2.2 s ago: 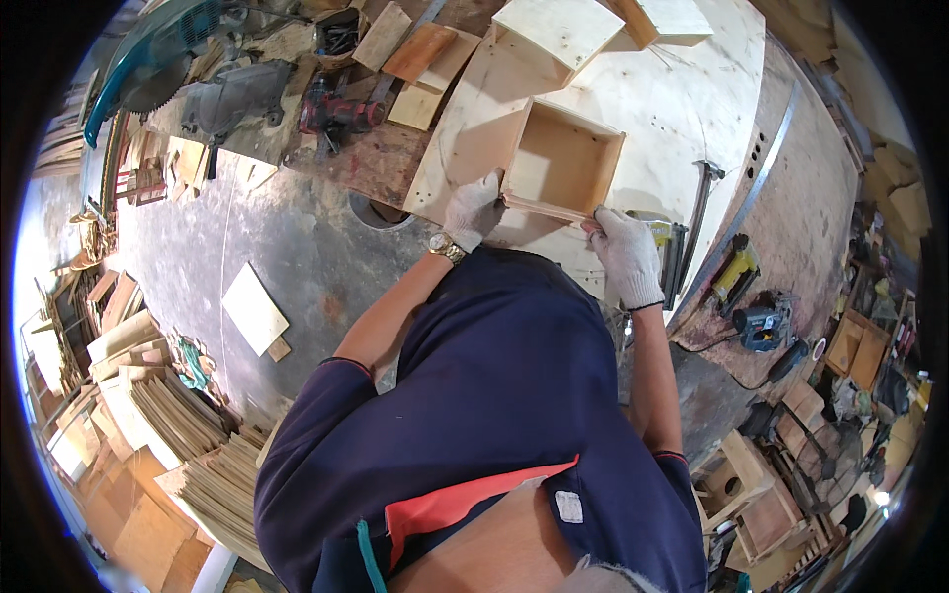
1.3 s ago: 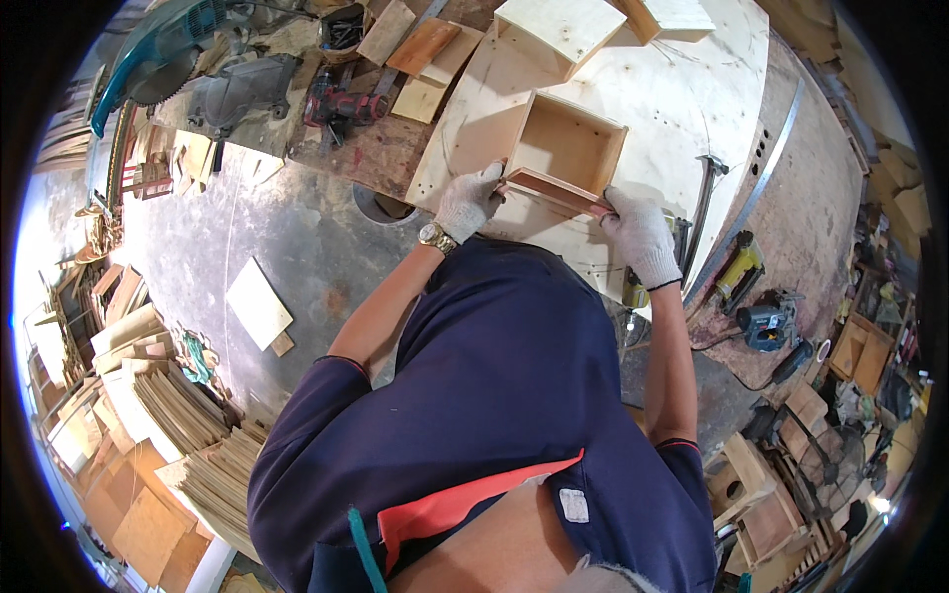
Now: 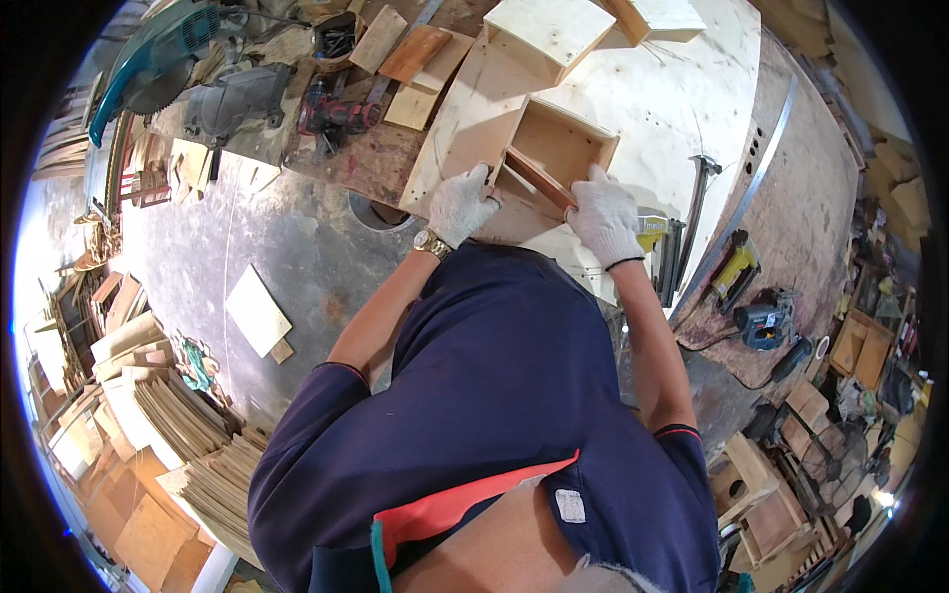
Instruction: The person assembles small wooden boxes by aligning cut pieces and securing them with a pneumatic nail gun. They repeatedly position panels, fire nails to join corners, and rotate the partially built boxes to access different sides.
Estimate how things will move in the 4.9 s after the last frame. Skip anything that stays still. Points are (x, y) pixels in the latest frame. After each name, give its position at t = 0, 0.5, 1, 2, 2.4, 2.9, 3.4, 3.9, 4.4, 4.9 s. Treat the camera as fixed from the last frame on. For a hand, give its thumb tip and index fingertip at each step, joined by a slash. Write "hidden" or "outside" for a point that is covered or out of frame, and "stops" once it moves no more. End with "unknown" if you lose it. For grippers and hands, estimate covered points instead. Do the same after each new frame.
open plywood box: (558, 154) (557, 153) (563, 152) (558, 160) (555, 159) (556, 159) (549, 162) (560, 162) (562, 171) (576, 175)
small reddish-brown wooden panel: (541, 178) (527, 179) (528, 195) hidden hidden hidden hidden hidden hidden hidden
left hand: (496, 192)/(482, 178) (491, 189)/(491, 172) (496, 191)/(510, 170) (551, 222)/(559, 195) (546, 210)/(545, 206) (550, 223)/(548, 207) (550, 233)/(535, 216) (529, 220)/(529, 202) (517, 212)/(519, 196) (518, 215)/(526, 196)
right hand: (571, 204)/(580, 196) (560, 210)/(553, 190) (548, 212)/(548, 195) (586, 178)/(607, 170) (575, 185)/(592, 182) (574, 184)/(590, 181) (563, 185)/(572, 180) (563, 170)/(562, 172) (633, 239)/(631, 234) (599, 242)/(607, 237)

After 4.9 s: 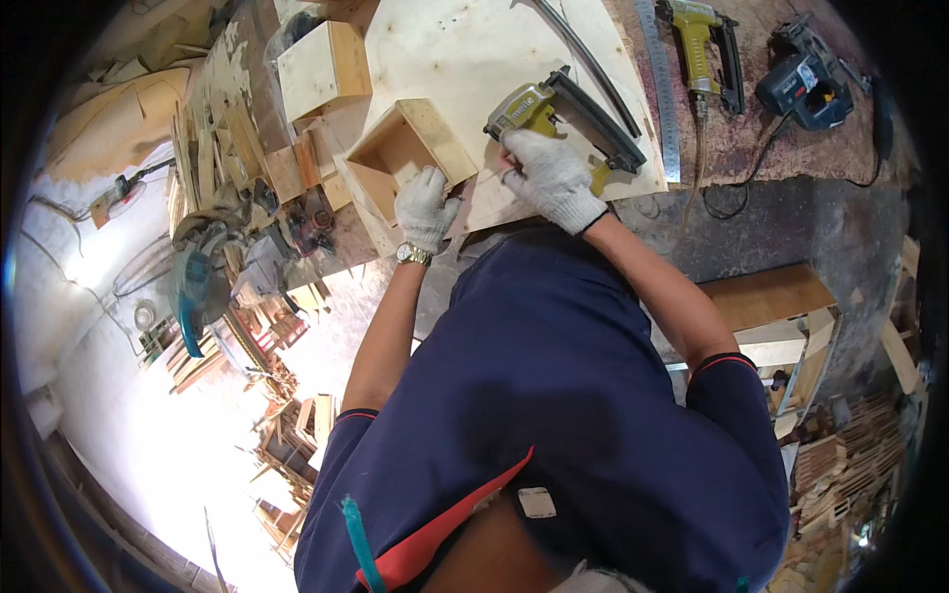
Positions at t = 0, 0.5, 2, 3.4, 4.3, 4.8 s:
open plywood box: (406, 157) (407, 158) (403, 160) (417, 180) (420, 179) (389, 119)
large yellow pneumatic nail gun: (555, 122) (553, 126) (528, 166) (520, 129) (520, 129) (583, 123)
claw hammer: (586, 59) (586, 59) (586, 59) (440, 132) (473, 90) (468, 7)
left hand: (455, 196)/(441, 180) (468, 192)/(444, 175) (457, 181)/(405, 141) (381, 136)/(401, 141) (381, 136)/(402, 139) (422, 164)/(429, 150)
right hand: (507, 167)/(512, 155) (534, 160)/(550, 119) (526, 164)/(520, 156) (478, 160)/(463, 128) (489, 115)/(483, 83) (585, 115)/(621, 91)

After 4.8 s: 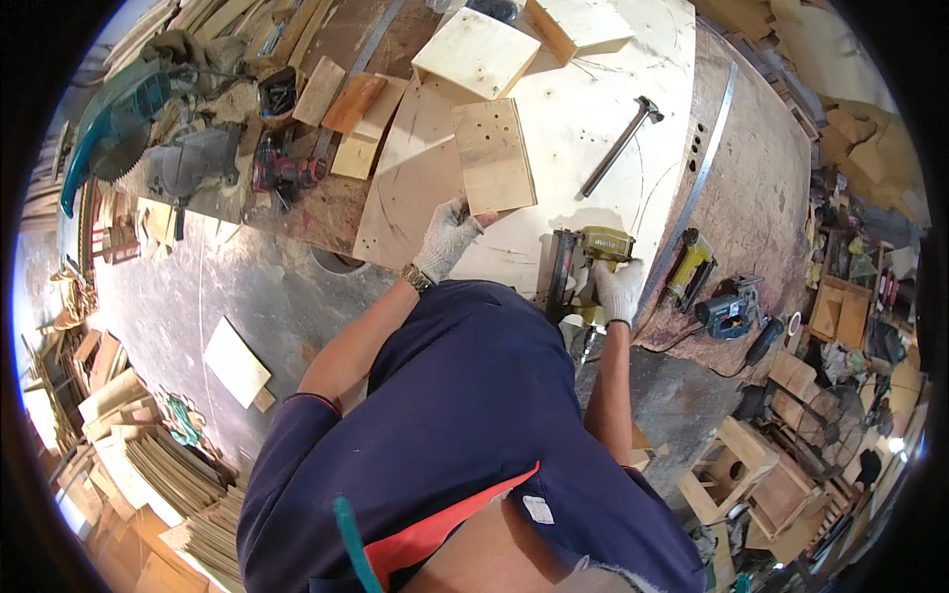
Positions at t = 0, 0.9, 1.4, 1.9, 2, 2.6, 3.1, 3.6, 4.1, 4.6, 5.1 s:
open plywood box: (494, 156) (499, 160) (500, 160) (417, 190) (424, 188) (524, 139) (494, 144) (482, 140) (496, 146) (495, 147) (481, 143)
small reddish-brown wooden panel: hidden hidden hidden hidden hidden (514, 191) (496, 189) (478, 188) (461, 187) (467, 193) hidden
large yellow pneumatic nail gun: (593, 264) (583, 232) (612, 231) (602, 250) (594, 257) (601, 266) stops
claw hammer: (618, 148) (618, 148) (618, 148) (618, 148) (618, 148) (618, 148) (618, 148) (618, 148) (618, 148) (613, 138) (621, 168)
left hand: (495, 215)/(490, 204) (505, 180)/(490, 158) (501, 181)/(495, 162) (392, 209)/(379, 197) (396, 209)/(393, 199) (482, 187)/(468, 140) (460, 202)/(486, 163) (434, 178)/(439, 156) (422, 149)/(469, 143) (461, 173)/(464, 156) (498, 199)/(418, 152)
right hand: (599, 261)/(626, 259) (575, 244)/(593, 220) (601, 242)/(620, 222) (586, 276)/(614, 233) (566, 268)/(596, 233) (536, 172)/(529, 169) (489, 192)/(492, 180) (504, 163)/(481, 162) (498, 159)/(489, 174) (563, 156)/(578, 166) (589, 211)/(587, 199)

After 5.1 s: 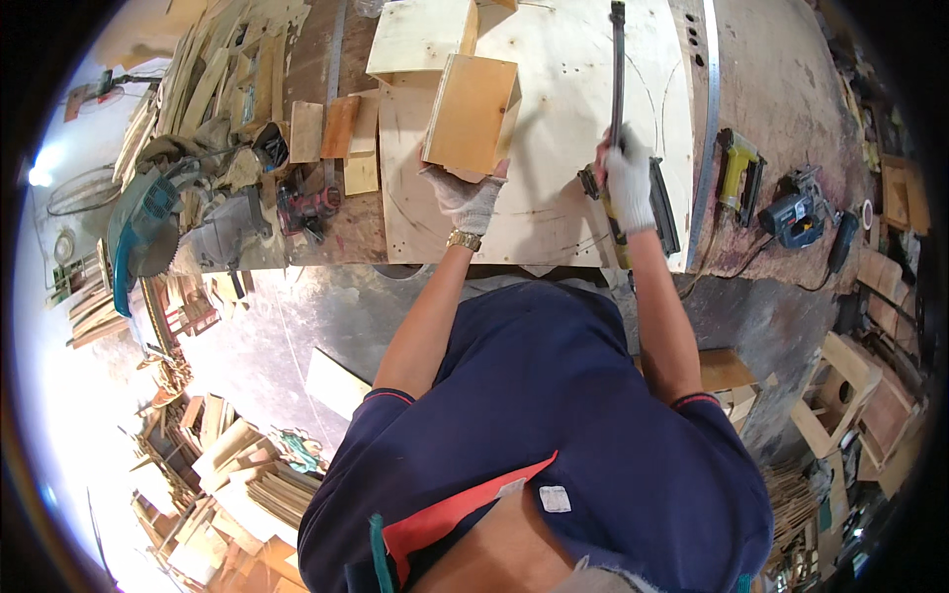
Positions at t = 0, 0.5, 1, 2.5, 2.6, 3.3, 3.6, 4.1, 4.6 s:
open plywood box: (472, 116) (474, 113) (472, 107) (509, 100) (510, 99) (512, 88) (510, 84) (508, 95) (473, 100)
large yellow pneumatic nail gun: (629, 208) (629, 208) (629, 208) (587, 193) (574, 192) (449, 191) (447, 184) (517, 163) (627, 186)
claw hammer: (617, 89) (525, 213) (580, 234) (598, 80) stops
left hand: (510, 163)/(416, 146) (501, 169)/(427, 149) (499, 156)/(425, 149) (546, 150)/(479, 132) (548, 150)/(480, 132) (536, 133)/(493, 123) (537, 132)/(498, 121) (529, 137)/(486, 125) (533, 159)/(518, 114)
right hand: (605, 145)/(599, 133) (524, 240)/(524, 221) (555, 245)/(558, 224) (610, 196)/(625, 187) (597, 196)/(614, 184) (479, 191)/(501, 166) (472, 181)/(492, 157) (533, 172)/(553, 136) (619, 207)/(635, 158)

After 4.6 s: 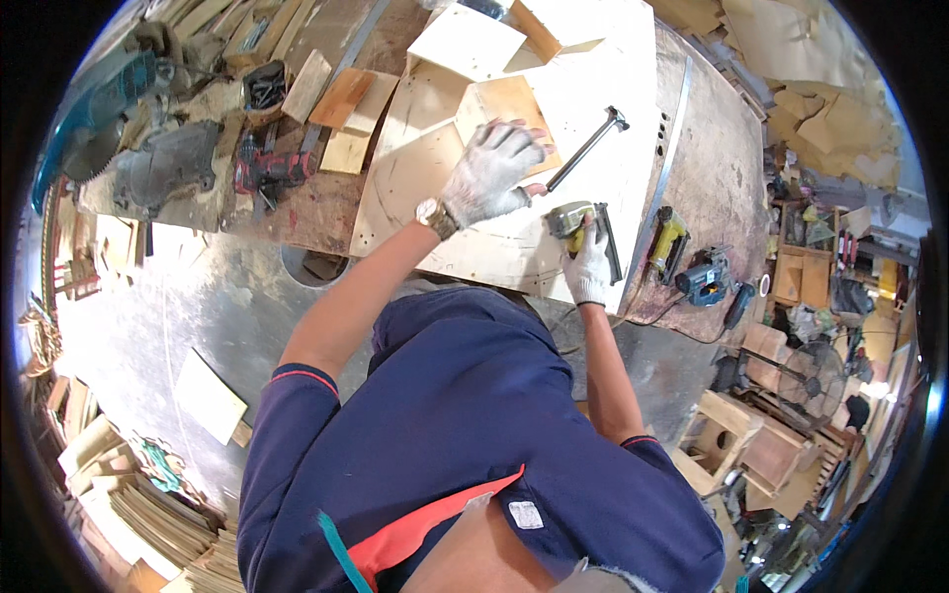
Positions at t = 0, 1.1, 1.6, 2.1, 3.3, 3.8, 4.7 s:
open plywood box: (507, 122) (490, 142) (500, 143) (507, 140) (503, 137) (550, 135) (587, 188)
large yellow pneumatic nail gun: (584, 234) (589, 240) (576, 233) (610, 198) (592, 260) (591, 259) (666, 249)
left hand: (536, 189)/(543, 148) (518, 178)/(525, 177) (544, 125)/(547, 117) (547, 135)/(538, 124) (483, 190)/(456, 102) (541, 135)/(525, 82) (580, 192)/(569, 140)
right hand: (567, 252)/(592, 213) (503, 181)/(498, 168) (545, 249)/(568, 237) (611, 210)/(617, 189) (579, 269)/(606, 251) (582, 267)/(601, 253) (661, 255)/(669, 244)

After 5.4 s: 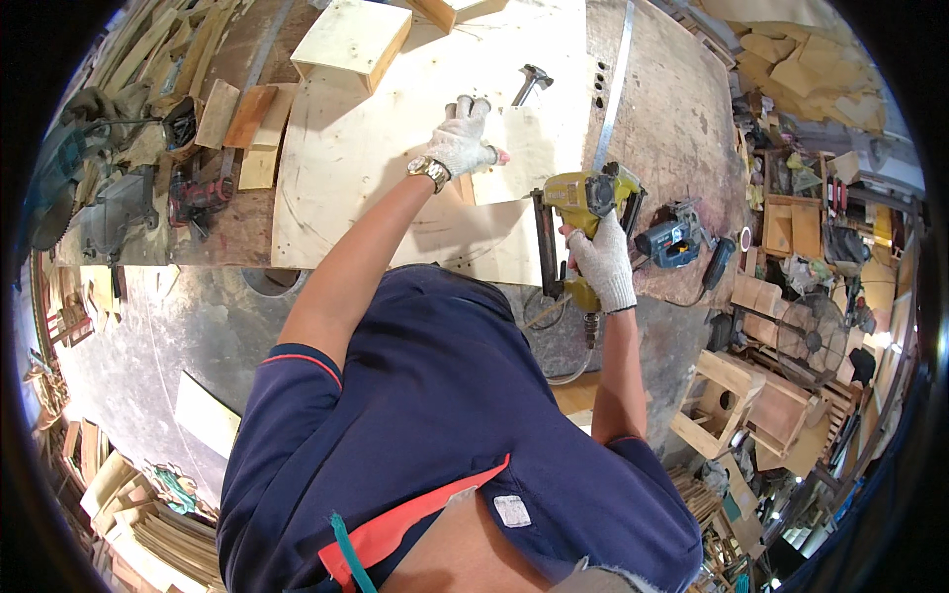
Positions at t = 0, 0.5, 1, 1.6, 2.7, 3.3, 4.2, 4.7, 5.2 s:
open plywood box: (504, 156) (501, 157) (504, 157) (445, 145) (463, 114) (448, 60) (555, 1) stops
large yellow pneumatic nail gun: (572, 216) (552, 217) (533, 227) (536, 229) stops
pale plywood box: (351, 43) (351, 43) (351, 43) (351, 43) (351, 43) (351, 43) (351, 43) (365, 53) (416, 117)
left hand: (505, 161)/(483, 104) (506, 162)/(485, 107) (508, 164)/(486, 108) (438, 172)/(401, 147) (368, 212)/(345, 190) (342, 240)/(327, 228) (340, 155)/(340, 152) (358, 71)/(365, 75) (292, 128)/(274, 128)
right hand: (567, 228)/(582, 212) (552, 230)/(565, 210) (538, 234)/(554, 211) (519, 241)/(540, 207) (569, 133)/(547, 134) (426, 114)/(444, 86) (527, 54)/(540, 45) (469, 242)/(465, 245) (520, 222)/(517, 237)

